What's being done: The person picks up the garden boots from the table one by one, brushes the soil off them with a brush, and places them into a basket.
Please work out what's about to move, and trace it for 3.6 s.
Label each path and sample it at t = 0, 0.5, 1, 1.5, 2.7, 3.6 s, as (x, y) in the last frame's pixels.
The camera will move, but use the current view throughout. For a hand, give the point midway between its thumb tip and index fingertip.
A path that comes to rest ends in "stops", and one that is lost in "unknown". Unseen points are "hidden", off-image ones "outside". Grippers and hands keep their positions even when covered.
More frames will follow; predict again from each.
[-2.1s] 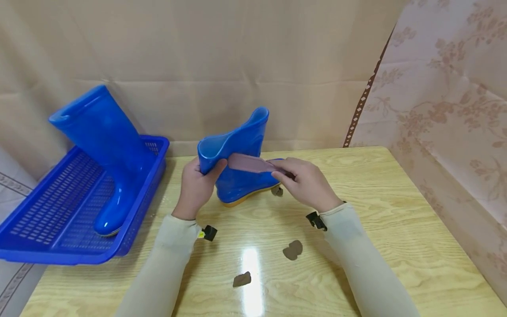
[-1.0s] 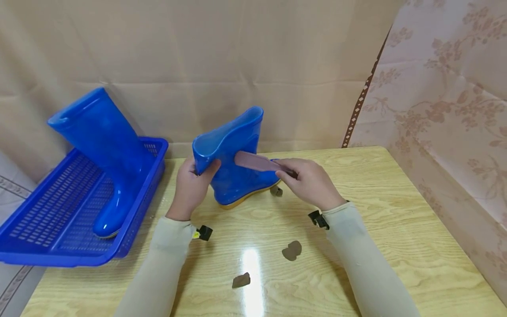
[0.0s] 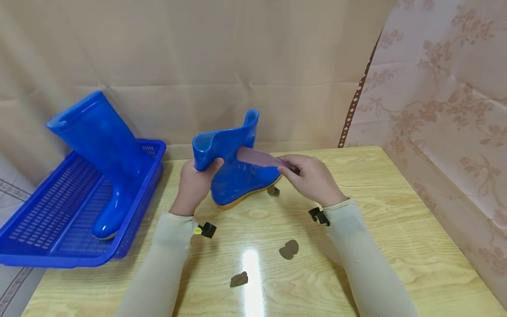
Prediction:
blue rubber boot with yellow sole: (234, 164) (220, 156) (217, 175) (216, 177) (238, 190) (235, 178)
mauve handled brush: (269, 160) (284, 140) (275, 148) (272, 155) (261, 171) (276, 156)
left hand: (220, 155) (197, 134) (193, 159) (189, 154) (237, 176) (227, 155)
right hand: (278, 166) (291, 150) (283, 155) (277, 164) (258, 173) (283, 159)

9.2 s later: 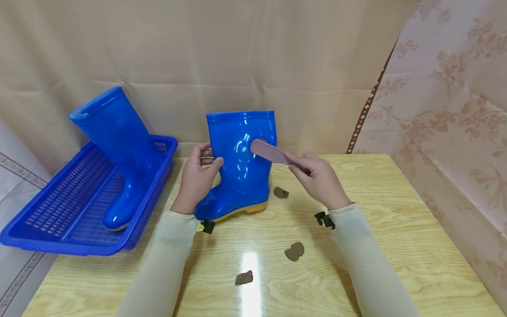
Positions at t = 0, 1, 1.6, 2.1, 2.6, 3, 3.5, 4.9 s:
mauve handled brush: (280, 157) (279, 156) (287, 157) (284, 153) (289, 156) (285, 158) (287, 163) (279, 170)
brown clump of soil: hidden hidden hidden (264, 154) (263, 154) (263, 151) (262, 148) (253, 151)
right hand: (287, 160) (287, 161) (295, 160) (292, 158) (297, 161) (292, 163) (293, 167) (286, 174)

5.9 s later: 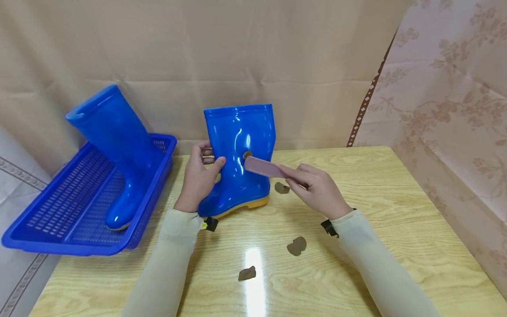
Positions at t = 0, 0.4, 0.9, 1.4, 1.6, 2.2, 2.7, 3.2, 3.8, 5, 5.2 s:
mauve handled brush: (276, 172) (261, 176) (280, 178) (261, 168) (274, 170) (277, 170) (285, 150) (289, 147) (289, 146) (318, 176) (319, 179)
brown clump of soil: (248, 155) (242, 165) (249, 168) (246, 168) (244, 169) (273, 218) (305, 276) stops
right hand: (282, 175) (269, 179) (289, 181) (271, 172) (283, 173) (285, 173) (295, 157) (299, 158) (300, 158) (325, 187) (324, 194)

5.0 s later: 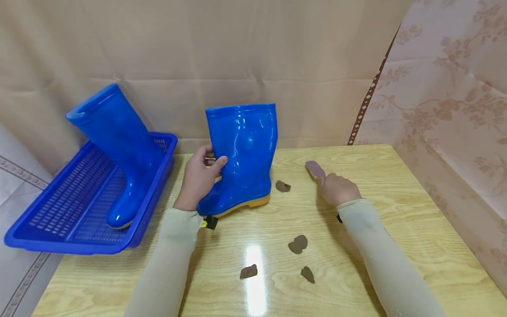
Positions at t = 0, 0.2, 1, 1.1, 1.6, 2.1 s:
blue rubber boot with yellow sole: (242, 161) (242, 161) (242, 161) (242, 161) (242, 160) (202, 131)
mauve handled brush: (319, 174) (320, 178) (324, 197) stops
left hand: (223, 152) (223, 152) (223, 152) (223, 152) (223, 153) (186, 135)
right hand: (326, 185) (325, 193) (304, 148) (301, 149) stops

